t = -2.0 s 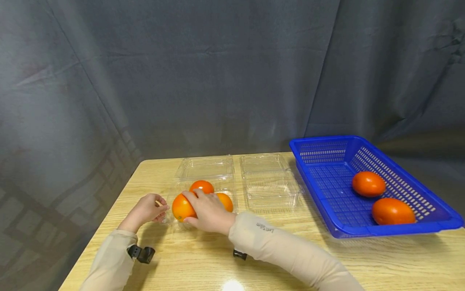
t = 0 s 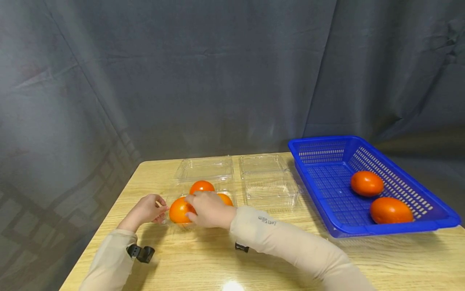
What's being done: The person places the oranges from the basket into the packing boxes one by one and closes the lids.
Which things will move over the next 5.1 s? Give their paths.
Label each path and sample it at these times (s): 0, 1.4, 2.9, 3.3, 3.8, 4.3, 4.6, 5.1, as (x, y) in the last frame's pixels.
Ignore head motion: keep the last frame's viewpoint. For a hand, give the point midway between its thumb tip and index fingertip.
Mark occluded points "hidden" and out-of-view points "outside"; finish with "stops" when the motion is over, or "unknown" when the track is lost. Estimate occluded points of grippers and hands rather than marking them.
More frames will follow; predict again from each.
left hand: (166, 212) (177, 178) (180, 173) (178, 172) stops
right hand: (187, 210) (226, 169) (227, 173) (227, 172) (227, 171) (227, 167) (229, 164) (231, 161)

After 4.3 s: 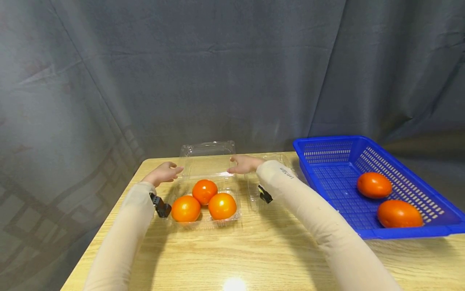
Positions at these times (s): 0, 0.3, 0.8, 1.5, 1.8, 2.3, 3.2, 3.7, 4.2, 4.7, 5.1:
left hand: (179, 168) (179, 168) (180, 168) (177, 167) (177, 167) (177, 166) (176, 166) (176, 163) (175, 161) stops
right hand: (231, 166) (232, 163) (234, 160) (234, 161) (234, 161) (235, 160) (235, 157) (235, 154) (236, 152) stops

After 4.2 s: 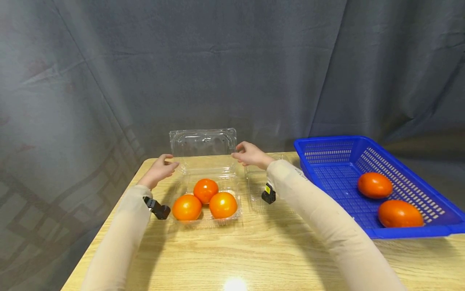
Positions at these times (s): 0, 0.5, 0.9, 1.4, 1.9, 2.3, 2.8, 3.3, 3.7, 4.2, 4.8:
clear plastic clamshell box: (205, 175) (205, 175) (204, 176) (204, 176) (204, 177) (204, 178) (203, 179) (204, 181) stops
left hand: (176, 160) (174, 159) (173, 158) (171, 155) (169, 153) (169, 151) (167, 150) (166, 151) (166, 152) (165, 154) (163, 157)

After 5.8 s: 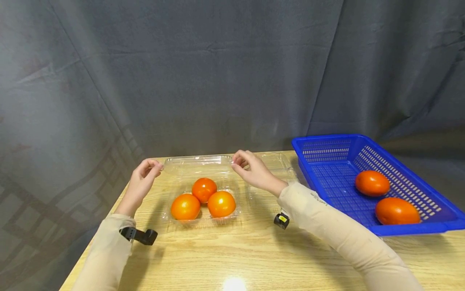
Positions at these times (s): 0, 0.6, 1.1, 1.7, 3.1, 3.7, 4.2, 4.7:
left hand: (161, 167) (161, 172) (161, 176) (161, 179) (162, 190) (162, 199) (163, 203) (164, 210)
right hand: (235, 166) (234, 171) (235, 174) (236, 179) (238, 191) (238, 196) (239, 200) (237, 205)

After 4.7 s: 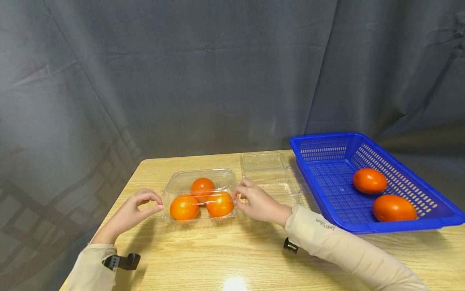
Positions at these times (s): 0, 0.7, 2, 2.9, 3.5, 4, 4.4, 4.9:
left hand: (162, 210) (164, 217) (167, 226) (165, 224) stops
right hand: (236, 204) (236, 212) (239, 215) stops

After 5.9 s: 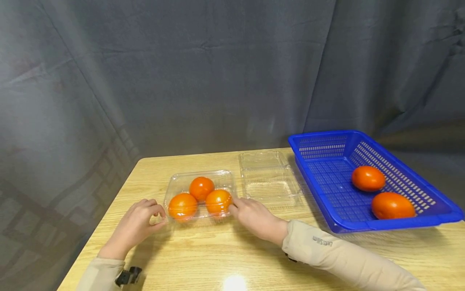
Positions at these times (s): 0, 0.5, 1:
left hand: (166, 224) (189, 209) unknown

